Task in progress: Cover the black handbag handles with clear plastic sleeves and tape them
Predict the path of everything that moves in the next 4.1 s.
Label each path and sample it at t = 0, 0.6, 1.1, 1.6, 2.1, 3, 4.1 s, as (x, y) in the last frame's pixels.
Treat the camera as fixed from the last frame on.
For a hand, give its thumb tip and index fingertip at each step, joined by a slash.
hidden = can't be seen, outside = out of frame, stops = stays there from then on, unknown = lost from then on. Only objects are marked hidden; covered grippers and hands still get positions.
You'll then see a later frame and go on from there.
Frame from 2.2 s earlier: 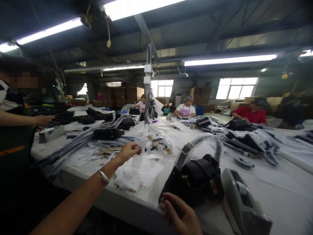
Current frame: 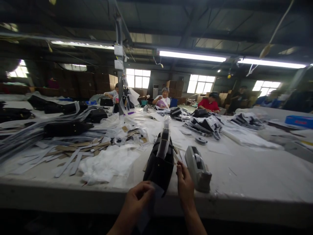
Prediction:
black handbag: (160, 163) (161, 166) (156, 166) stops
clear plastic sleeve: (149, 202) (137, 226) (129, 226) (130, 227) (131, 226) stops
left hand: (154, 190)/(155, 195) (141, 211)/(142, 214) (132, 225)/(128, 214) (132, 226)/(130, 214) (133, 227)/(131, 214) (134, 226)/(131, 213) (133, 219)/(135, 207)

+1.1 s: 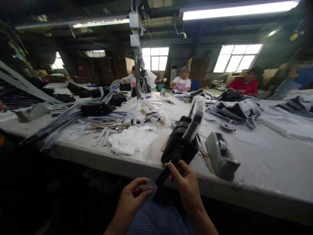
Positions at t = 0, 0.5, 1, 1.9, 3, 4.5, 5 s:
black handbag: (180, 145) (178, 144) (179, 144) (180, 144) (178, 143) (175, 140) (171, 141)
clear plastic sleeve: (150, 190) (151, 191) (152, 191) (152, 191) (152, 190) (170, 154) (171, 156)
left hand: (153, 190)/(149, 182) (153, 191)/(151, 182) (154, 192)/(151, 182) (154, 191)/(151, 181) (154, 186)/(155, 177) (171, 155)/(172, 153) (170, 161)/(176, 154)
right hand: (170, 164)/(168, 164) (167, 162)/(167, 162) (167, 163)/(167, 162) (168, 163)/(167, 163) (167, 164)/(165, 164) (174, 148)/(174, 160) (173, 149)/(174, 162)

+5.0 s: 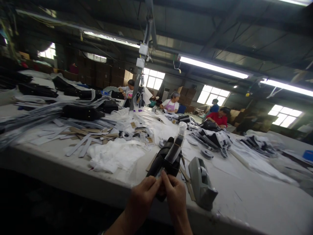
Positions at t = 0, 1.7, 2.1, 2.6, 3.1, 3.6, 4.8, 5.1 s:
clear plastic sleeve: (158, 180) hidden (161, 177) (160, 179) (160, 182) (158, 187) (160, 186) (156, 188)
piece of clear tape: hidden hidden (211, 194) (169, 178) (164, 182) (160, 184) hidden hidden
right hand: (162, 172)/(161, 186) (222, 182)/(216, 183) (213, 198)/(212, 201) (171, 178)/(168, 186) (167, 180)/(163, 186) (163, 181)/(160, 190) (166, 175)/(151, 177) (181, 174)/(178, 170)

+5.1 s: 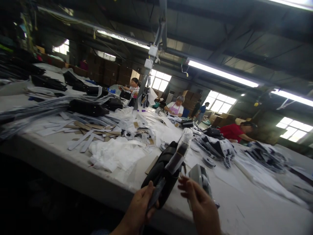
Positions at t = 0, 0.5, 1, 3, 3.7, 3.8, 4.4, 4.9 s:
black handbag: (164, 173) (174, 174) (169, 169) (173, 171) (171, 171) (172, 170) (173, 170) (176, 168)
clear plastic sleeve: (155, 194) (176, 193) hidden hidden hidden hidden hidden hidden
clear plastic sleeve: hidden hidden hidden (139, 169) (128, 206) (129, 207) (146, 207) (153, 190)
left hand: (154, 182)/(159, 197) (155, 177)/(159, 182) (153, 179)/(152, 164) (142, 166)/(139, 164) (126, 215)/(129, 203) (127, 217)/(130, 203) (157, 185)/(156, 187) (159, 172)/(159, 175)
right hand: (183, 182)/(179, 177) (197, 106)/(193, 120) (187, 100)/(193, 115) (158, 185)/(152, 185) (163, 180)/(161, 176) (161, 181)/(159, 176) (168, 187)/(159, 204) (162, 178)/(158, 182)

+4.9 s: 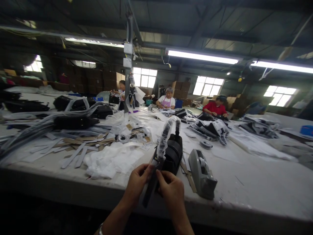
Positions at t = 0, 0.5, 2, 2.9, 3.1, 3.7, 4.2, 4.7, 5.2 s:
black handbag: (169, 159) (166, 157) (163, 160) (167, 165) (168, 166) (167, 165) (167, 166) (164, 163) (163, 163)
clear plastic sleeve: (151, 184) (148, 183) (144, 187) (155, 173) (157, 174) (157, 175) (158, 175) (155, 177) (154, 182)
piece of clear tape: hidden hidden hidden hidden hidden (209, 177) (181, 187) (157, 174) (156, 179)
left hand: (153, 166)/(155, 169) (151, 170)/(153, 174) (141, 178)/(144, 180) (157, 175)/(155, 174) (159, 176)/(154, 174) (158, 176)/(153, 175) (159, 177)/(156, 175) (156, 178)/(157, 178) (155, 178)/(155, 189)
right hand: (157, 171)/(155, 176) (157, 166)/(155, 176) (155, 169)/(153, 180) (208, 168)/(207, 169) (212, 167)/(210, 174) (218, 176)/(212, 178) (184, 184)/(181, 191) (158, 173)/(160, 184) (156, 177)/(156, 185)

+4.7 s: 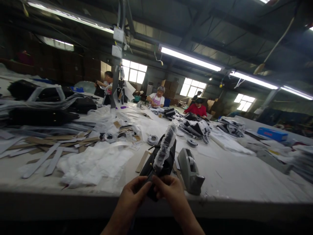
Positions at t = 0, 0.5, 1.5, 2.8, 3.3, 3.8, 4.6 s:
black handbag: (159, 164) (158, 165) (157, 164) (151, 143) (153, 161) (159, 159) (154, 161)
clear plastic sleeve: (149, 181) (148, 186) (147, 186) (110, 141) (135, 158) (135, 162) (131, 166)
left hand: (152, 182)/(151, 181) (150, 182)/(149, 193) (146, 184)/(146, 193) unknown
right hand: (153, 177)/(154, 188) (151, 180)/(149, 188) (157, 172)/(143, 177) (165, 84)/(171, 98) (172, 109)/(168, 115) (183, 134)/(180, 127) unknown

